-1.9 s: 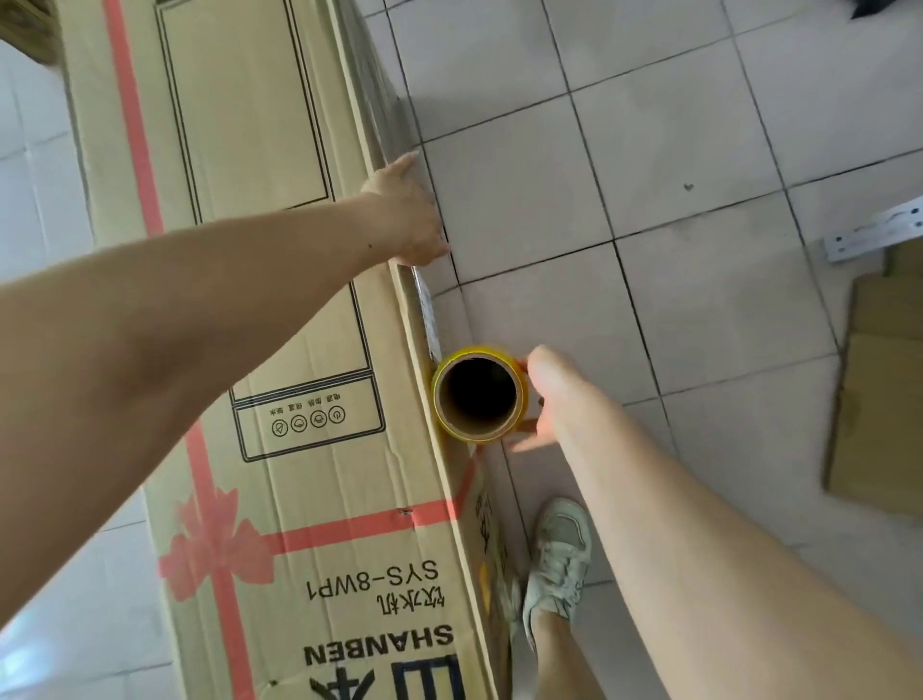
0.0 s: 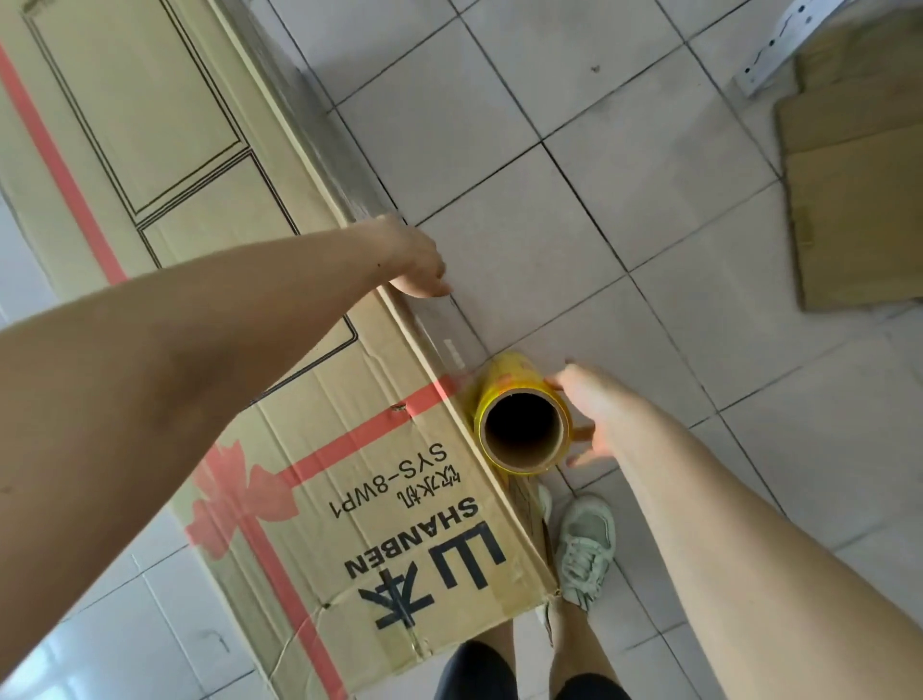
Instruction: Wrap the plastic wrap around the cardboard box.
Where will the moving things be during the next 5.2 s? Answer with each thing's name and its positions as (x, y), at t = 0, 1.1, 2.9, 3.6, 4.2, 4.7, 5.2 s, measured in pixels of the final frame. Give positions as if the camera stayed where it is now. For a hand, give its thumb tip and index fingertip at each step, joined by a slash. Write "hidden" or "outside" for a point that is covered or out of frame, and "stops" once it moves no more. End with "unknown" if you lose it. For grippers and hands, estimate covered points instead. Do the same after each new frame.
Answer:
yellow roll of plastic wrap: (518, 411) (558, 488) (560, 627) (503, 664) (478, 667) (426, 693) (413, 679)
left hand: (449, 280)/(425, 267) (516, 419)/(492, 397) (534, 486)/(496, 463) (583, 559)/(550, 536) (584, 550)/(548, 543) (586, 570)/(553, 531) (484, 604)/(507, 540)
right hand: (555, 380)/(556, 376) (578, 420)/(576, 429) (590, 615)/(555, 620) (548, 668)/(517, 656) (548, 650)/(534, 642) outside (453, 663)/(450, 666)

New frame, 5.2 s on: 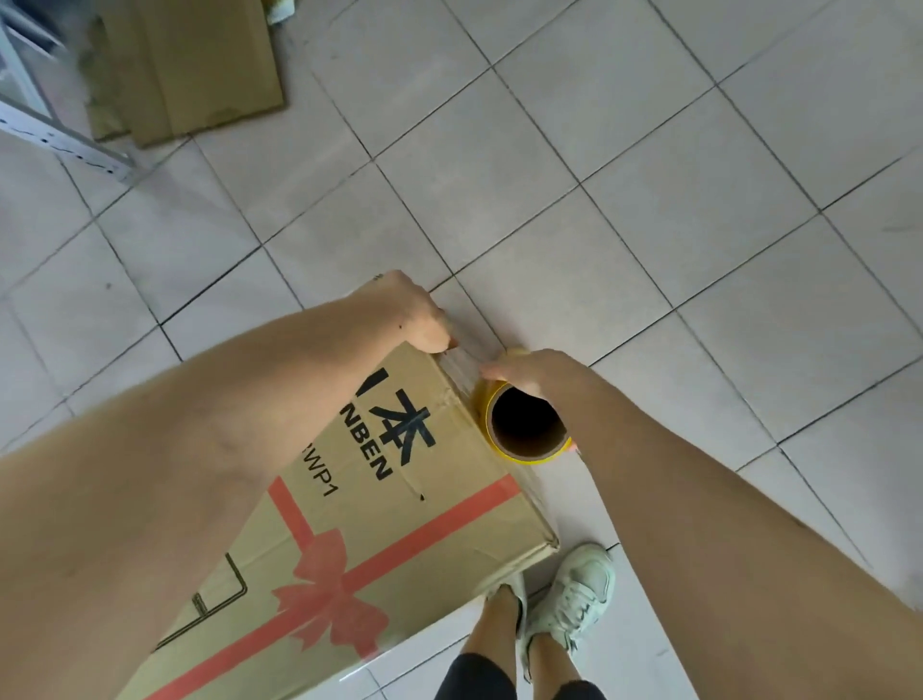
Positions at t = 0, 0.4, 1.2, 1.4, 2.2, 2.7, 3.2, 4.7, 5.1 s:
yellow roll of plastic wrap: (522, 410) (562, 457) (600, 532) (596, 542) (538, 588) (503, 617) (448, 645) (364, 697) outside
right hand: (481, 368)/(526, 374) (592, 438)/(585, 464) (624, 517)/(616, 544) (632, 541)/(629, 559) unknown

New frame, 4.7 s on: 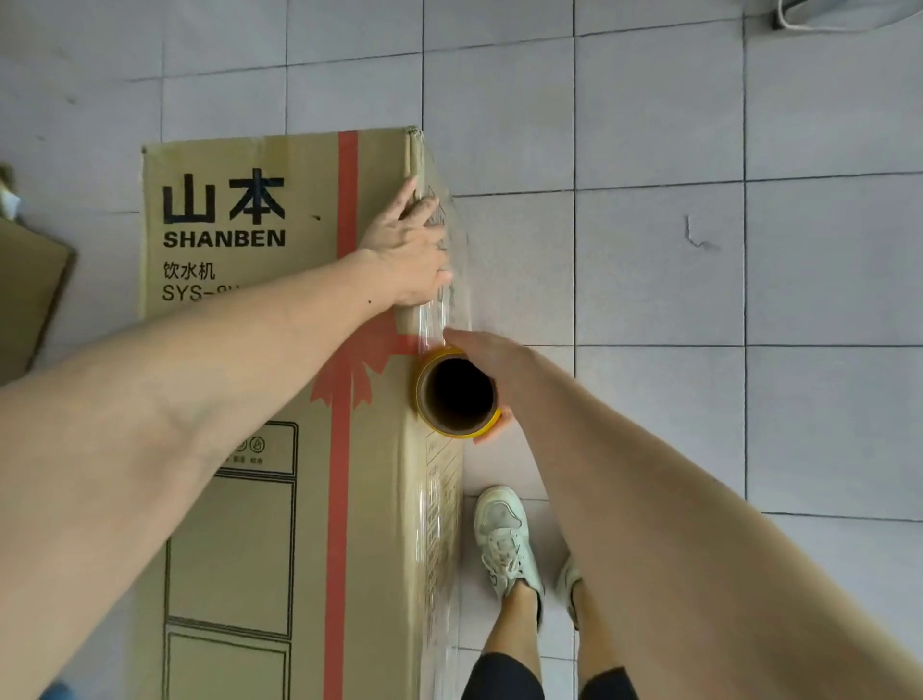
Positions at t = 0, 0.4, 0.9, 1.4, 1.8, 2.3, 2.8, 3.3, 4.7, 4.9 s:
yellow roll of plastic wrap: (460, 391) (470, 450) (460, 457) (485, 542) (462, 536) (480, 600) (458, 601) (469, 680) outside outside
left hand: (449, 271)/(432, 267) (455, 294)/(436, 269) (453, 353)/(448, 322) (462, 369)/(451, 325) (454, 442)/(429, 411) (452, 449)/(427, 411) (455, 511)/(444, 481) (451, 508)/(432, 483) (446, 652)/(449, 600) (443, 648)/(441, 590)
right hand: (427, 321)/(460, 358) (491, 456)/(471, 477) (424, 387)/(455, 415) (511, 541)/(478, 551) (451, 468)/(468, 475) (496, 607)/(473, 628) (462, 543)/(467, 540) (492, 687)/outside outside outside

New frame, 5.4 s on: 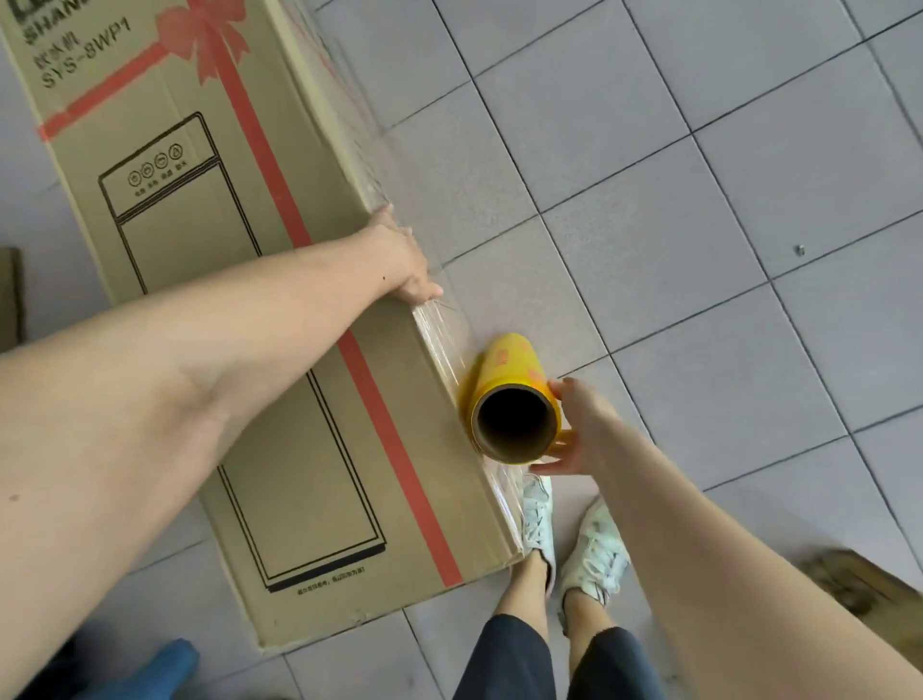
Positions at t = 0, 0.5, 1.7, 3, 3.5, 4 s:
yellow roll of plastic wrap: (512, 398) (528, 428) (560, 529) (464, 607) (456, 628) (391, 631)
left hand: (441, 285)/(419, 259) (463, 317)/(427, 303) (468, 392)/(449, 358) (543, 490)/(504, 459) (562, 550)/(548, 498) (532, 537)/(517, 510)
right hand: (542, 391)/(542, 396) (497, 389)/(520, 417) (575, 511)/(558, 553) (498, 618)/(442, 604) (503, 599)/(468, 637) (412, 648)/(368, 626)

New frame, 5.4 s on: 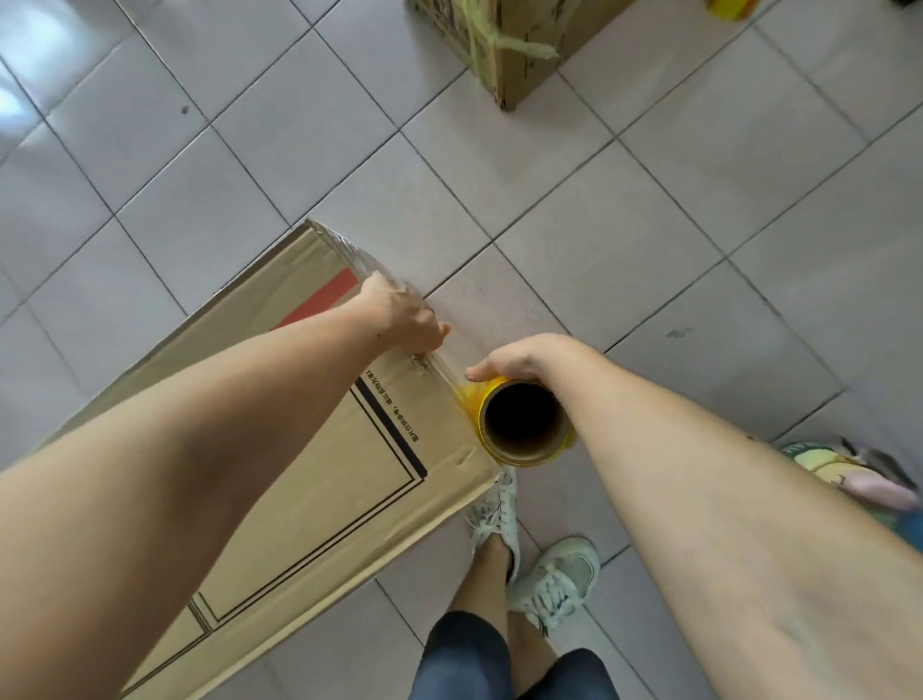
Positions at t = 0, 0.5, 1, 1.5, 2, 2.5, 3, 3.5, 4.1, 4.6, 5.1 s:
yellow roll of plastic wrap: (516, 413) (548, 482) (523, 515) (453, 556) (440, 576) (386, 603) (363, 635) (324, 647) (286, 684) (261, 699) outside
left hand: (442, 321)/(408, 324) (449, 310)/(411, 316) (520, 421)/(489, 405) (523, 413)/(488, 393) (517, 472)/(505, 424) (517, 469)/(511, 421) (446, 531)/(478, 472) (416, 579)/(472, 563) (387, 590)/(385, 526) (318, 642)/(319, 586) (329, 624)/(327, 582)
right hand: (469, 364)/(496, 401) (572, 464)/(538, 505) (520, 453)/(516, 482) (479, 573)/(432, 558) (465, 524)/(448, 559) (396, 639)/(372, 618) (391, 604)/(382, 618) (344, 689)/(342, 666) outside/(273, 676) (326, 685)/(295, 697) outside

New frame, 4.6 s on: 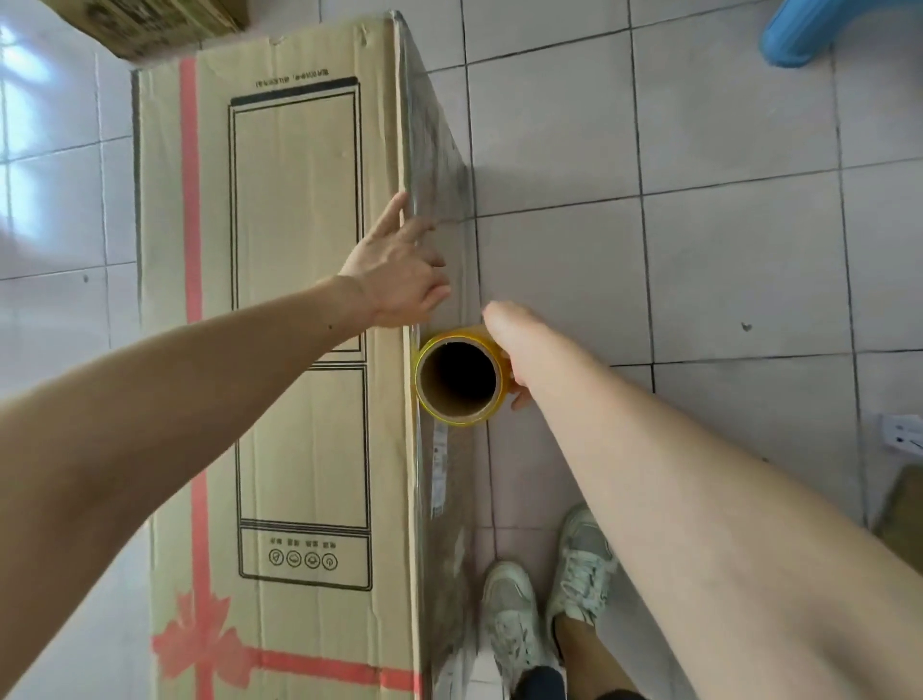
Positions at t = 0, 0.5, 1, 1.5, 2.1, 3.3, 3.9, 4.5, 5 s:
yellow roll of plastic wrap: (463, 375) (482, 436) (469, 454) (476, 543) (466, 577) (483, 689) (480, 686) outside outside
left hand: (449, 290)/(427, 298) (450, 285)/(431, 295) (451, 350)/(436, 341) (448, 340)/(437, 326) (457, 441)/(430, 407) (455, 521)/(435, 478) (465, 587)/(455, 532) (456, 584)/(445, 522) outside/(445, 655)
right hand: (490, 308)/(481, 341) (506, 422)/(476, 455) (489, 386)/(486, 410) (507, 543)/(469, 550) (439, 526)/(467, 552) (492, 678)/(489, 690) (492, 635)/(506, 631) outside outside

